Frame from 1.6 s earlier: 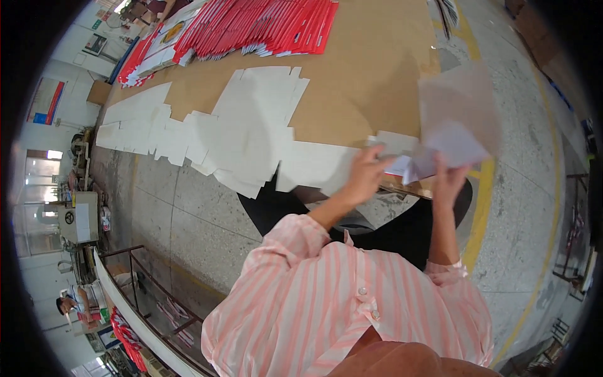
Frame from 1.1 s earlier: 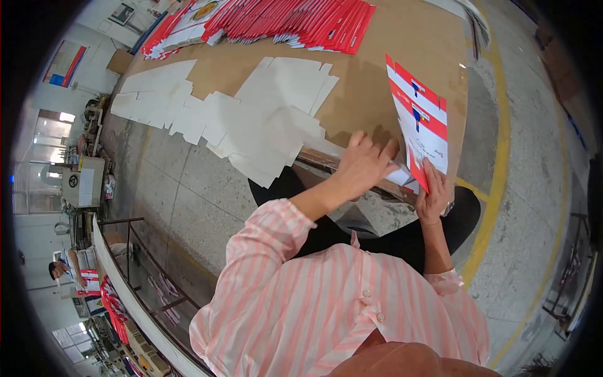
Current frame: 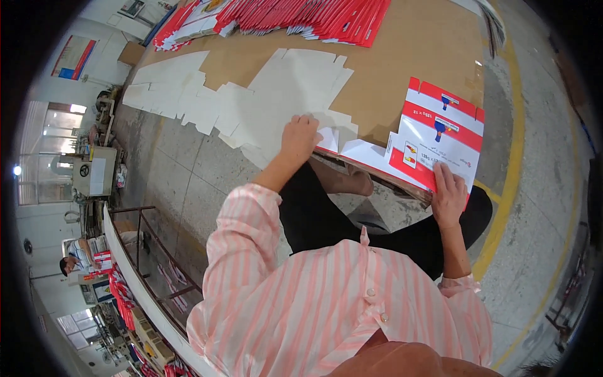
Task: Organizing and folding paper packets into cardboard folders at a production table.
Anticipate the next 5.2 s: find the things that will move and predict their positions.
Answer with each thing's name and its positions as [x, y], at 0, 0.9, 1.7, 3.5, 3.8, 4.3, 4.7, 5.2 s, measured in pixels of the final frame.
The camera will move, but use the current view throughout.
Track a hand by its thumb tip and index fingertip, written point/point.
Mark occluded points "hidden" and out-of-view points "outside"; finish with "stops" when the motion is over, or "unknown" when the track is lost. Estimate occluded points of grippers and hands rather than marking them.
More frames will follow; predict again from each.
red and white cardboard carton blank: [405, 154] [428, 147] [440, 156] [373, 21] stops
red and white cardboard carton blank: [281, 102] [281, 102] [281, 102] [266, 113] [260, 126] [372, 144] [411, 146] [427, 136]
left hand: [320, 137]/[315, 128] [378, 176]/[384, 152] [393, 175]/[398, 157] [275, 162]/[262, 151] [286, 163]/[267, 150] [338, 155]/[339, 144] [385, 168]/[384, 159] [364, 150]/[367, 137]
right hand: [442, 188]/[439, 164] [418, 192]/[428, 170] [395, 213]/[392, 205] [302, 152]/[294, 136] [319, 120]/[316, 117] [459, 213]/[454, 199] [456, 210]/[462, 194] [455, 193]/[481, 188]

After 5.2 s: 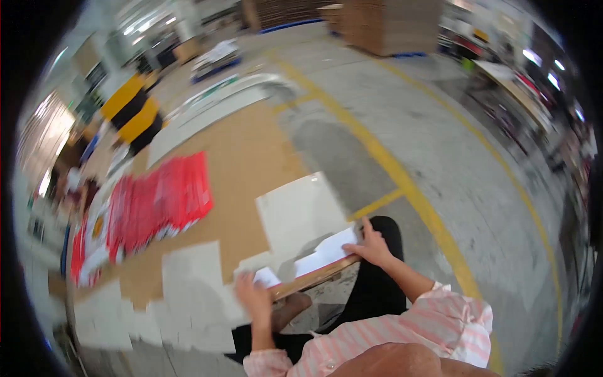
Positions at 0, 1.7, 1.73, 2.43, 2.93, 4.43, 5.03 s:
red and white cardboard carton blank: [287, 240] [273, 264] [275, 263] [279, 256] [285, 247] [221, 154] [207, 179]
red and white cardboard carton blank: [193, 292] [193, 292] [193, 292] [193, 292] [193, 292] [193, 292] [183, 316]
left hand: [267, 285]/[261, 275] [234, 314]/[224, 303] [227, 311]/[216, 301] [258, 296]/[252, 291] [286, 289]/[270, 274] [271, 275]/[263, 264] [292, 322]/[288, 312]
right hand: [348, 245]/[362, 218] [335, 255]/[314, 243] [336, 254]/[314, 242] [326, 266]/[312, 251] [317, 276]/[310, 255] [236, 153]/[235, 146] [241, 324]/[219, 324]

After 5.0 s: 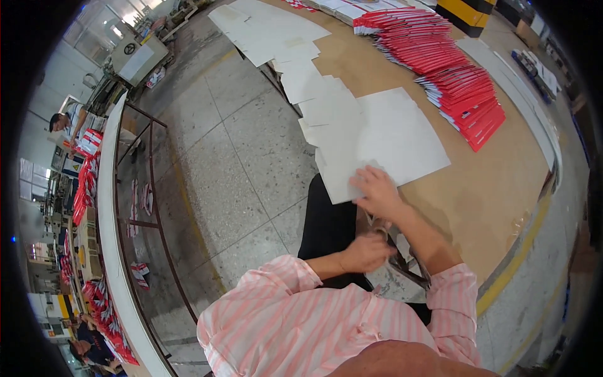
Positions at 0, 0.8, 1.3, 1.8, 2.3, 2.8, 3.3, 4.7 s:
red and white cardboard carton blank: [367, 141] [447, 249] [459, 246] [467, 259] [464, 247] [452, 236] [456, 252] [465, 254]
left hand: [380, 262]/[393, 257] [404, 226]/[407, 219] [434, 261]/[443, 249] [425, 240]/[437, 236] [408, 273]/[425, 268] [394, 201]/[396, 181] [370, 210]/[389, 197] [415, 249]/[427, 227]
right hand: [360, 201]/[354, 177] [458, 320]/[464, 310] [468, 293]/[488, 287] [480, 314]/[491, 317] [447, 276]/[462, 260] [445, 275]/[458, 257] [445, 288]/[459, 272] [430, 280]/[448, 267]

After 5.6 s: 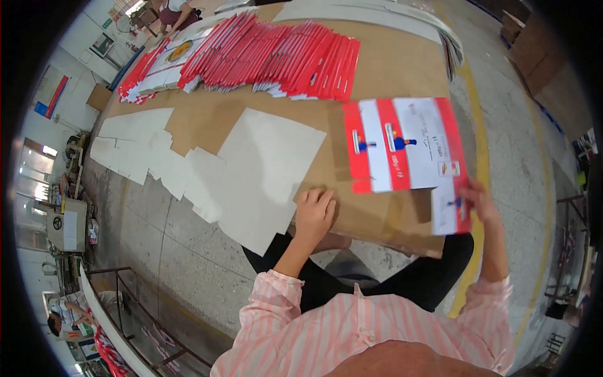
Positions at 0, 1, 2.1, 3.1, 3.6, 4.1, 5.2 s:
red and white cardboard carton blank: [419, 151] [355, 76] stops
red and white cardboard carton blank: [256, 179] [235, 194] [388, 213] [447, 199] [411, 194] [382, 203] [392, 220]
left hand: [334, 203]/[332, 190] [347, 227]/[347, 217] [340, 214]/[337, 209] [369, 220]/[374, 206] [365, 247]/[366, 240] [306, 210]/[292, 199] [281, 196]/[287, 199]
right hand: [462, 193]/[456, 180] [282, 233]/[258, 218] [441, 254]/[443, 240] [447, 223]/[459, 210] [409, 227]/[414, 207] [397, 233]/[399, 208] [423, 234]/[421, 213]

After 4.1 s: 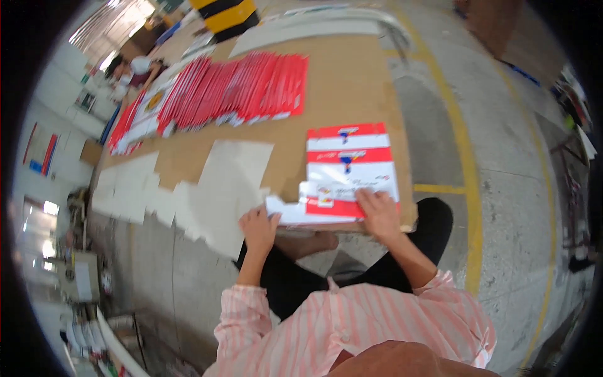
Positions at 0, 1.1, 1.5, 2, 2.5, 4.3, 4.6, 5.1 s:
red and white cardboard carton blank: [330, 188] [330, 198] [343, 188] [345, 180] [369, 168] [297, 92] stops
red and white cardboard carton blank: [224, 188] [224, 188] [224, 188] [224, 188] [224, 188] [271, 203] [340, 190] [346, 181]
left hand: [278, 215]/[265, 208] [251, 206]/[258, 208] [317, 229]/[312, 212] [322, 215]/[320, 194] [324, 216]/[320, 197] [255, 229]/[240, 216] [306, 214]/[298, 213] [352, 208]/[342, 197]
right hand: [366, 218]/[358, 193] [391, 213]/[381, 191] [366, 227]/[369, 201] [363, 225]/[367, 199] [393, 218]/[387, 212] [359, 205]/[347, 195] [419, 225]/[417, 214] [408, 201]/[414, 177]

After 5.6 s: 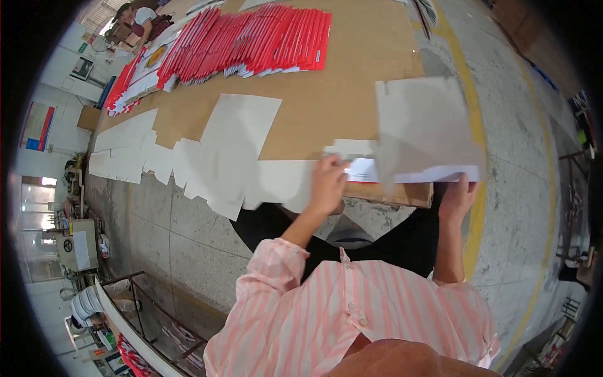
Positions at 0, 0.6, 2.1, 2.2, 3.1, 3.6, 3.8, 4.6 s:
red and white cardboard carton blank: [386, 156] [362, 152] [364, 154] [365, 153] [372, 143] [391, 111] [374, 78] [307, 47]
left hand: [344, 178]/[347, 165] [353, 180]/[355, 161] [293, 174]/[290, 166] [310, 181]/[303, 169] [334, 167]/[337, 149] [302, 159]/[297, 146] [305, 164]/[301, 153] [310, 167]/[304, 156]
right hand: [454, 172]/[469, 163] [401, 179]/[395, 153] [397, 187]/[391, 163] [392, 188]/[387, 166] [376, 198]/[379, 174] [436, 164]/[429, 151] [422, 88]/[417, 76] [248, 203]/[226, 189]

